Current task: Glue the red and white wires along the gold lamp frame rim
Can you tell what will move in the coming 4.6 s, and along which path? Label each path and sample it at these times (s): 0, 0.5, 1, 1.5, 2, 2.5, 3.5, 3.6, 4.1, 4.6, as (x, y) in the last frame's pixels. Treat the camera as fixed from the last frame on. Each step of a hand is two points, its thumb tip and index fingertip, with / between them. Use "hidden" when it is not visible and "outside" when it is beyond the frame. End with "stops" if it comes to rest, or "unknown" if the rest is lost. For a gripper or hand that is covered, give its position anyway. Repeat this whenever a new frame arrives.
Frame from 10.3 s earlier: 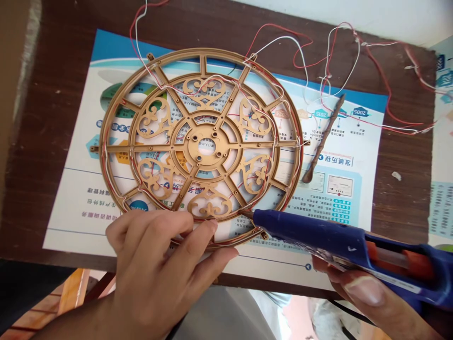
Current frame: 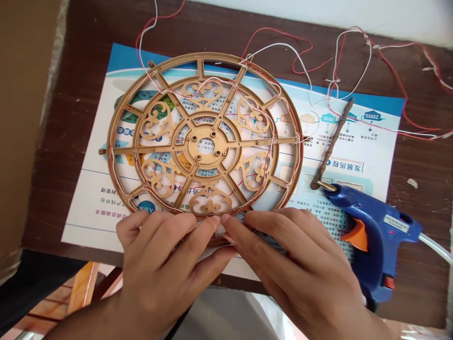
left hand: (223, 233)/(215, 223) (225, 233)/(215, 224) (226, 231)/(218, 224) (226, 234)/(219, 226) (224, 235)/(219, 225) (229, 233)/(222, 224) (220, 233)/(222, 221) (221, 235)/(224, 221) (225, 231)/(220, 222) (226, 233)/(221, 225)
right hand: (249, 240)/(224, 225) (256, 230)/(238, 224) (249, 227)/(233, 224) (233, 227)/(234, 233) (233, 224)/(232, 231) (236, 224)/(231, 227) (235, 240)/(227, 227) (236, 247)/(226, 224) (253, 243)/(238, 223) (240, 240)/(227, 227)

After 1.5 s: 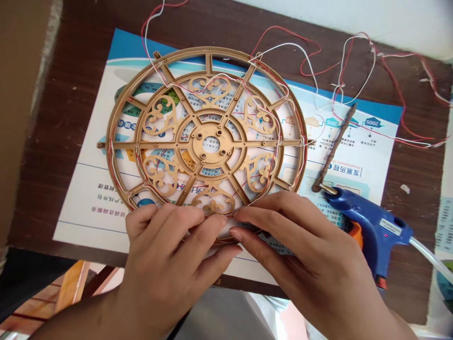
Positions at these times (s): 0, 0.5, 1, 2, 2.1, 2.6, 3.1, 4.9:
left hand: (229, 235)/(222, 227) (227, 236)/(222, 226) (233, 234)/(225, 225) (224, 234)/(225, 222) (225, 236)/(227, 222) (228, 232)/(223, 222) (230, 234)/(224, 225) (204, 260)/(208, 256)
right hand: (237, 228)/(237, 234) (237, 224)/(235, 232) (240, 225)/(235, 228) (239, 242)/(230, 228) (240, 248)/(230, 224) (256, 244)/(242, 223) (244, 241)/(231, 228) (319, 260)/(306, 269)

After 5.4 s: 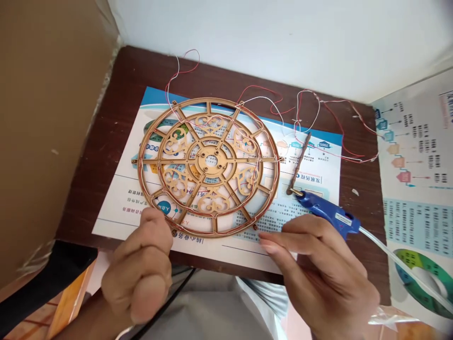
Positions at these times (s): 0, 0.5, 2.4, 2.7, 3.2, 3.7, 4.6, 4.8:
red and white wires: (255, 119) (255, 119) (245, 116) (245, 117) (246, 113) (262, 114) (250, 111) (247, 113)
right hand: (260, 236)/(258, 244) outside (229, 205)/(224, 203) (223, 203)/(220, 204) (307, 233)/(305, 272) (283, 276)/(277, 300) (225, 202)/(217, 203) (215, 199)/(207, 202)

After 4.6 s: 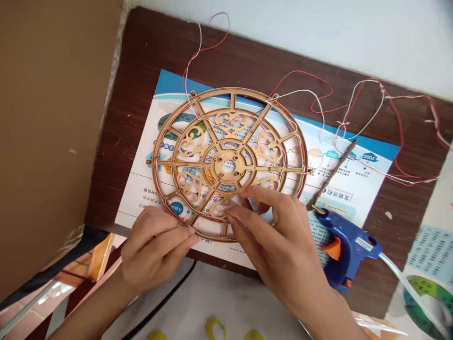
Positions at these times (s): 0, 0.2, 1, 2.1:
red and white wires: (289, 117) (283, 116) (289, 128) (309, 134)
left hand: (187, 227)/(193, 235) (197, 230)/(198, 240) (199, 226)/(197, 237) (210, 234)/(211, 226)
right hand: (239, 214)/(231, 215) (229, 209)/(220, 211) (310, 244)/(300, 277) unknown

